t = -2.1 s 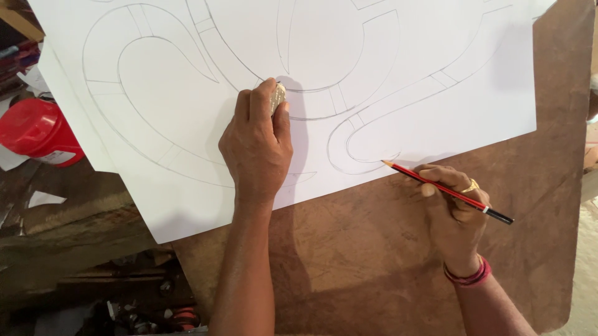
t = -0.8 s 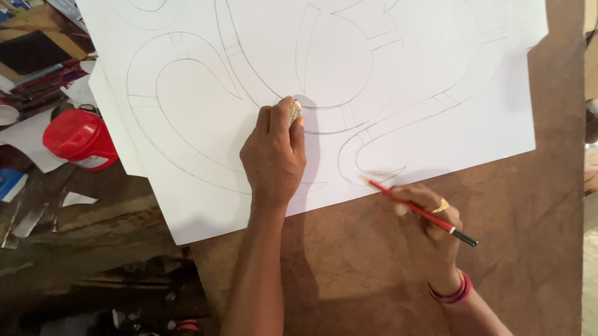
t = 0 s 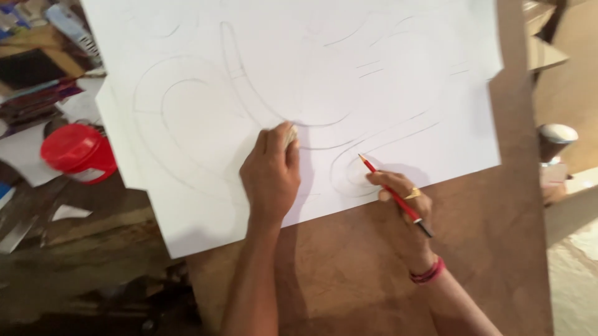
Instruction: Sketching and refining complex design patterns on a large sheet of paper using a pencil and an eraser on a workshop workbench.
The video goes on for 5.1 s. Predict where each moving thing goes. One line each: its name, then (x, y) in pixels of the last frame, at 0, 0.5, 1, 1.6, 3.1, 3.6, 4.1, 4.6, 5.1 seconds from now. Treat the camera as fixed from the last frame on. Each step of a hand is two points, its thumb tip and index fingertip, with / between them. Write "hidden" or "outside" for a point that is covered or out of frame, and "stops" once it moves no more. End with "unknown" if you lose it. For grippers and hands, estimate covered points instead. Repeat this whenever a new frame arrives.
red pencil with black end: (395, 195) (475, 151) (494, 163) (492, 188) (381, 108) (387, 112) (398, 120) (406, 131) (411, 143)
worn whitish eraser: (292, 134) (292, 161) (288, 198) (303, 114) (269, 100) stops
left hand: (296, 141)/(289, 126) (295, 164)/(290, 151) (291, 203)/(285, 190) (305, 118)/(301, 107) (277, 100)/(268, 86) stops
right hand: (381, 189)/(377, 178) (460, 139)/(478, 116) (477, 154)/(490, 143) (473, 180)/(484, 172) (358, 106)/(358, 100) (365, 108)/(364, 104) (378, 115)/(377, 109) (385, 125)/(383, 120) (391, 137)/(390, 131)

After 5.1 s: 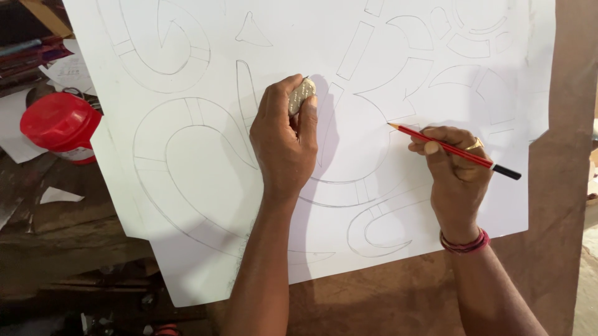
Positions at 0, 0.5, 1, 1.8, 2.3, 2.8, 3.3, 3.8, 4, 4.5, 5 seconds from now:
red pencil with black end: (454, 150) (457, 164) (455, 181) (417, 211) (480, 122) (475, 120) (480, 131) (482, 144) (484, 150) (486, 165) (486, 184)
right hand: (430, 142)/(430, 135) (433, 155)/(431, 146) (432, 171)/(429, 163) (391, 206)/(388, 197) (455, 115)/(456, 108) (451, 113)/(450, 105) (457, 122)/(454, 115) (460, 135)/(458, 127) (461, 140)/(460, 132) (464, 156)/(465, 147) (464, 175)/(465, 164)

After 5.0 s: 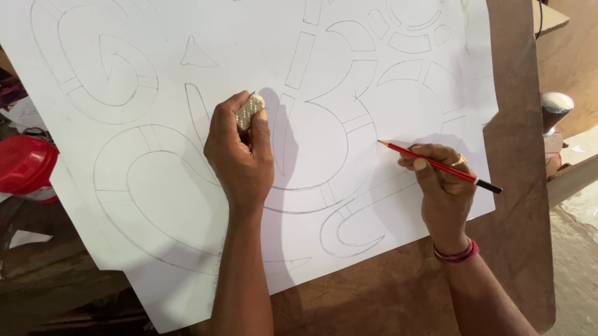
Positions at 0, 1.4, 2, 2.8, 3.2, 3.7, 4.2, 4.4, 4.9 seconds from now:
red pencil with black end: (440, 166) (421, 209) (394, 227) (398, 228) (399, 227) (424, 209) (431, 199) (432, 196) (435, 190)
right hand: (420, 160)/(419, 151) (399, 204)/(395, 193) (372, 223)/(368, 214) (376, 222)/(372, 212) (375, 219)/(372, 211) (401, 204)/(398, 195) (408, 193)/(407, 184) (410, 190)/(408, 180) (414, 184)/(412, 174)

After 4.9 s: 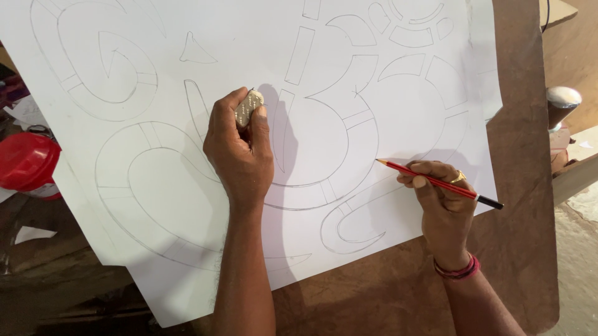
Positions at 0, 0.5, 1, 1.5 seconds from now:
red pencil with black end: (439, 183) (438, 168) (426, 106) (424, 104)
right hand: (417, 178)/(416, 168) (419, 164)/(416, 153) (403, 102)/(403, 95) (402, 101)/(400, 92)

